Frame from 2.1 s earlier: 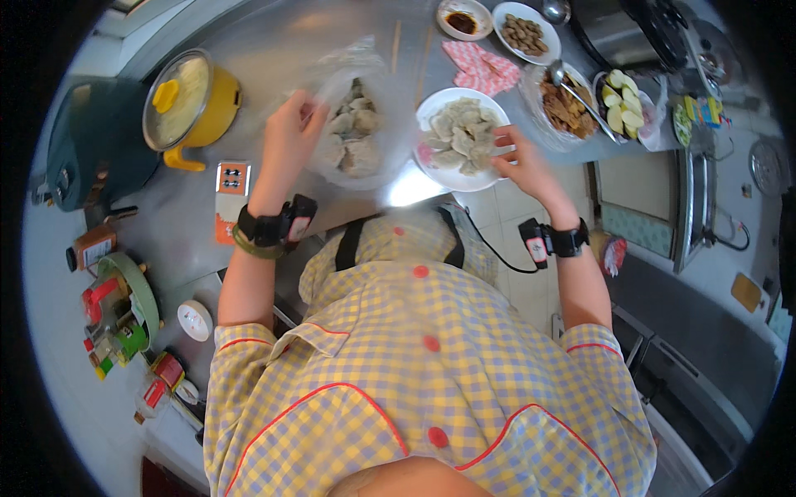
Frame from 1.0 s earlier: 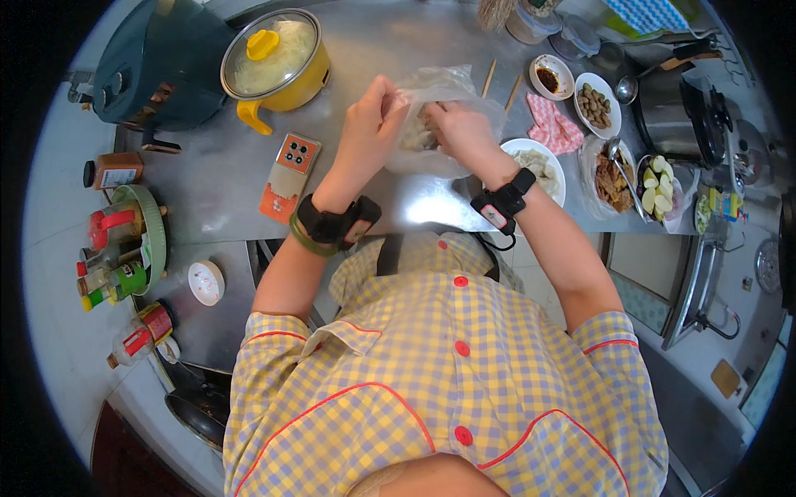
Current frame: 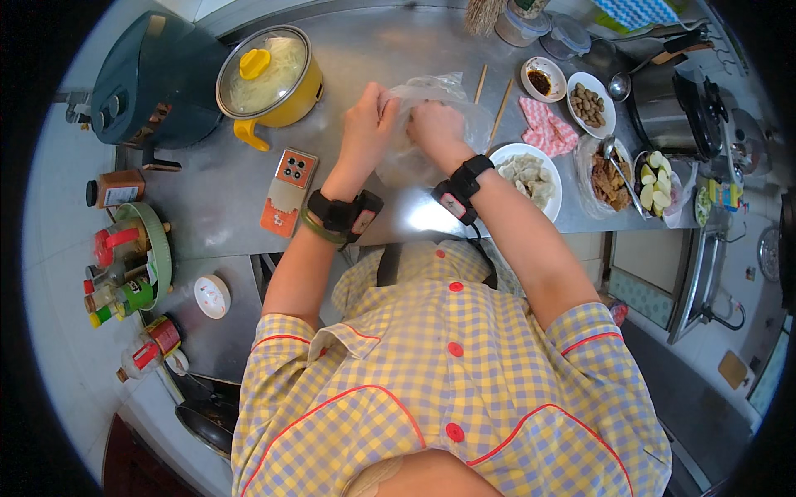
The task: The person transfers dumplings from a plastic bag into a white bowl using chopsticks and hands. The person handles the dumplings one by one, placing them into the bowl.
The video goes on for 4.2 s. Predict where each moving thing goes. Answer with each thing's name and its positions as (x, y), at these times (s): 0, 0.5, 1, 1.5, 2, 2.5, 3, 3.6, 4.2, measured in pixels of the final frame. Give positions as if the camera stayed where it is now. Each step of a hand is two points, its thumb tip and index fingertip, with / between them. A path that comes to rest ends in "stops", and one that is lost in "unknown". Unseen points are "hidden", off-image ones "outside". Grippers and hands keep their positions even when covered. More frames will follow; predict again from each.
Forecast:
clear plastic bag: (425, 127) (429, 134) (437, 140) (434, 138) (429, 135) (434, 145) (437, 143) (444, 144) (434, 138)
small clump of dumplings: hidden (464, 162) (531, 174) (536, 182) (536, 182) hidden hidden hidden hidden
small clump of dumplings: hidden hidden hidden hidden hidden (454, 168) (520, 187) (529, 187) (537, 182)
left hand: (397, 98)/(385, 103) (399, 103)/(391, 105) (404, 113)/(391, 117) (416, 128)/(398, 133) (407, 130)/(394, 135) (442, 135)/(427, 137) (425, 124)/(415, 125) (419, 123)/(407, 125) (406, 107)/(385, 117)
right hand: (416, 122)/(420, 118) (469, 180)/(462, 156) (527, 182)/(529, 157) (430, 164)/(420, 157) (426, 156)/(412, 140) (463, 170)/(461, 159) (533, 198)/(532, 185) (546, 185)/(545, 177) (454, 148)/(449, 131)

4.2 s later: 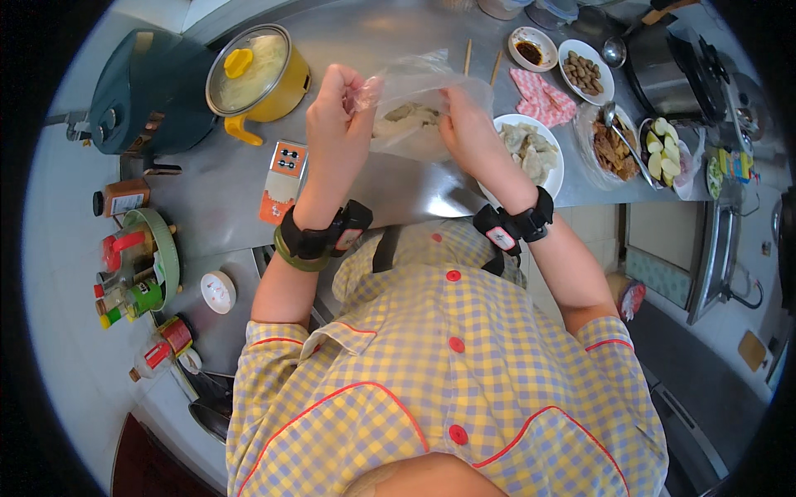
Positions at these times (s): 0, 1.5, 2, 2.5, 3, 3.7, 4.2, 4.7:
clear plastic bag: (413, 109) (402, 92) (408, 96) (423, 120) (423, 126) (425, 133) (406, 106) (390, 95)
small clump of dumplings: hidden hidden hidden (466, 157) (518, 157) (511, 182) hidden hidden
left hand: (380, 81)/(361, 94) (382, 102)/(379, 89) (379, 105)/(376, 94) (389, 96)/(387, 86) (372, 110)/(372, 100) (392, 115)/(378, 95) (425, 120)/(419, 117) (430, 101)/(417, 93)
right hand: (442, 121)/(435, 105) (375, 104)/(372, 94) (387, 116)/(383, 108) (466, 160)/(461, 144) (527, 159)/(530, 141) (515, 194)/(518, 175) (410, 148)/(401, 143) (409, 97)/(406, 88)

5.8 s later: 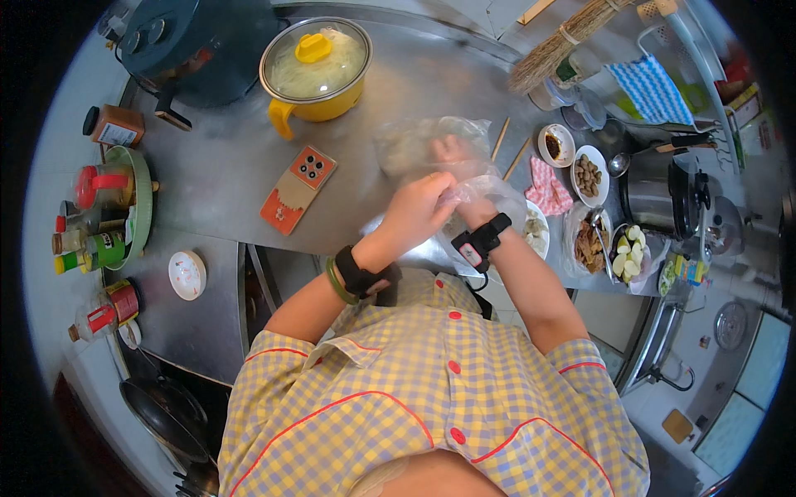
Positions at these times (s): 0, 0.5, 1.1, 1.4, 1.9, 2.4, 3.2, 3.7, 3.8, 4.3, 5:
clear plastic bag: (442, 162) (463, 172) (466, 189) (454, 179) (458, 179) (450, 172) (473, 176) (473, 176) (469, 175) (482, 184) (481, 173)
small clump of dumplings: hidden hidden (472, 209) (501, 237) (506, 232) (510, 241) (525, 245) (529, 234) (527, 229) (534, 234) hidden
left hand: (454, 202)/(452, 194) (445, 184)/(440, 180) (458, 173)/(456, 166) (466, 185)/(468, 174) (477, 241)/(478, 212) (462, 216)/(475, 196) (520, 228)/(527, 213) (497, 226)/(513, 209) (479, 225)/(494, 214) (496, 195)/(513, 179) (454, 117)/(451, 125)
right hand: (435, 166)/(435, 149) (419, 169)/(422, 161) (475, 221)/(479, 197) (496, 226)/(488, 207) (512, 214)/(502, 208) (514, 230)/(506, 218) (529, 255)/(534, 252) (541, 236)/(542, 230) (534, 227)/(535, 219) (536, 233)/(543, 220) (497, 183)/(526, 139)

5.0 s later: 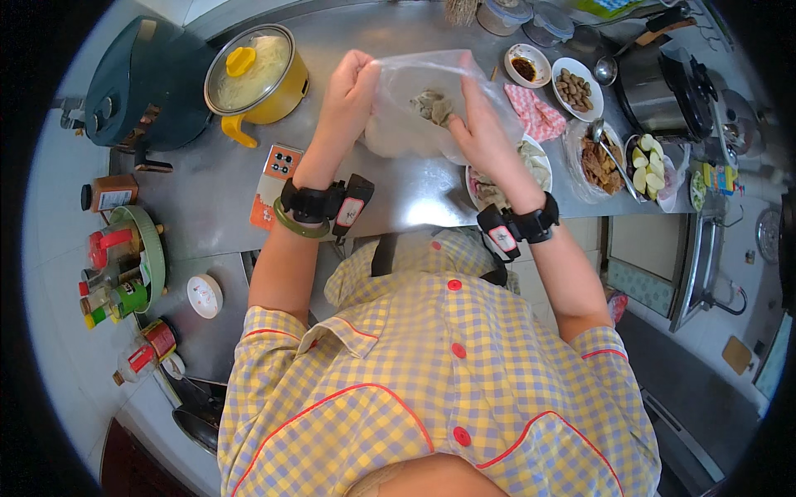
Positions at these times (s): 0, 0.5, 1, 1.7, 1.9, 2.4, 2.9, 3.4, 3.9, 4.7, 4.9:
clear plastic bag: (423, 109) (418, 95) (394, 91) (408, 113) (411, 109) (405, 109) (414, 110) (419, 110) (424, 117) (417, 124) (419, 130)
pale dumpling: hidden hidden hidden hidden hidden hidden hidden hidden hidden (453, 130) (480, 156)
pale dumpling: hidden hidden hidden hidden hidden hidden hidden hidden hidden (438, 142) (460, 142)
left hand: (375, 66)/(378, 75) (350, 72)/(342, 79) (410, 103)/(404, 106) (384, 94)/(380, 92) (387, 101)/(385, 100) (393, 107)/(391, 100) (401, 97)/(400, 90) (413, 98)/(408, 94) (410, 105)/(411, 92) (407, 111)/(390, 80) (434, 121)/(413, 82)
right hand: (452, 116)/(466, 61) (438, 112)/(448, 58) (395, 108)/(396, 111) (409, 111)/(393, 97) (392, 122)/(385, 106) (393, 105)/(409, 87) (417, 103)/(418, 100) (419, 100)/(419, 98) (417, 117)/(416, 112) (453, 143)/(451, 116) (473, 141)/(471, 123)

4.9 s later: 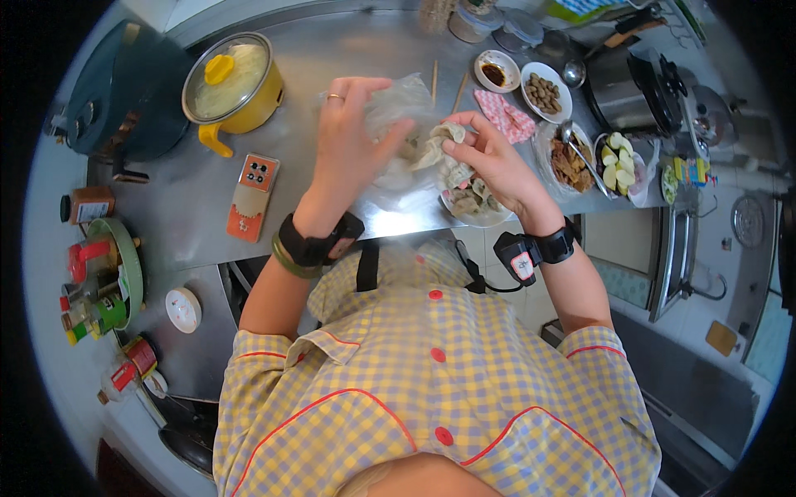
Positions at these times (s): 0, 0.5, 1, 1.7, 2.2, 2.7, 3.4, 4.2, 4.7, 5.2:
clear plastic bag: (392, 137) (377, 130) (377, 130) (377, 130) (377, 130) (390, 136) (402, 123) (406, 129) (397, 131) (398, 137)
pale dumpling: (453, 159) (494, 181) (538, 182) (518, 185) (509, 197) (509, 195) hidden hidden hidden hidden
pale dumpling: (433, 147) (478, 150) (462, 175) (475, 178) (477, 186) hidden hidden hidden hidden hidden
left hand: (408, 126)/(387, 88) (470, 154)/(469, 144) (453, 181)/(457, 164) (470, 188)/(471, 172) (468, 195)/(476, 180) (419, 133)/(416, 101) (390, 74)/(385, 63) (429, 106)/(433, 97) (422, 108)/(426, 99) (423, 115)/(427, 106)
right hand: (445, 144)/(443, 128) (500, 138)/(485, 137) (538, 167)/(532, 167) (519, 169)/(518, 168) (513, 202)/(515, 189) (512, 203)/(516, 187) (419, 140)/(434, 92) (396, 115)/(400, 110) (394, 114)/(398, 114) (402, 128)/(404, 120)

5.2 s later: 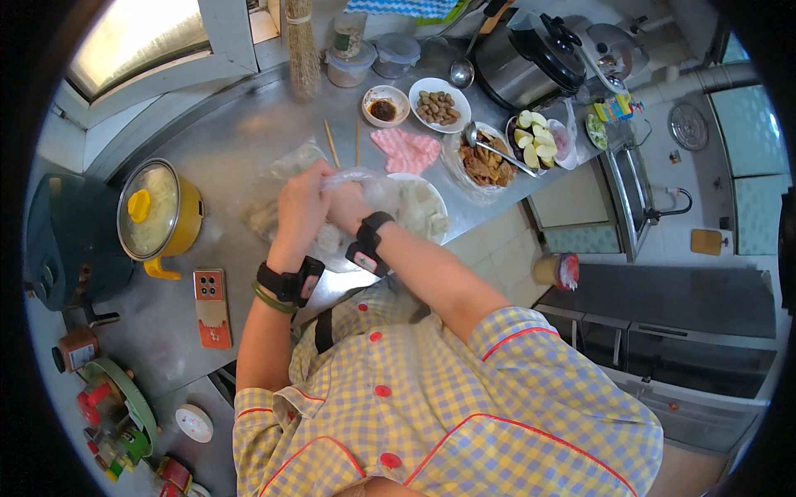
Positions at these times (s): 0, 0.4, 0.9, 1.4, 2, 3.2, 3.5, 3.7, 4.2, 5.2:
clear plastic bag: (317, 205) (313, 207) (316, 208) (295, 204) (306, 212) (300, 224) (306, 220) (302, 222) (308, 229) (270, 191)
small clump of dumplings: hidden hidden hidden (327, 226) (391, 211) (405, 205) (391, 206) stops
left hand: (325, 185)/(326, 175) (323, 185)/(325, 175) (319, 183)/(317, 174) (274, 172)/(267, 169) (268, 180)/(262, 177) (262, 216)/(266, 223) (248, 209)/(254, 221) (247, 213)/(252, 225) (283, 294)/(249, 219) (197, 196)/(220, 160)
right hand: (316, 199)/(315, 189) (312, 193)/(311, 187) (318, 204)/(316, 197) (346, 230)/(330, 208) (405, 218)/(393, 199) (426, 199)/(422, 179) (405, 208)/(400, 189) (420, 190)/(418, 173) (437, 178)/(428, 170) (338, 136)/(348, 152)

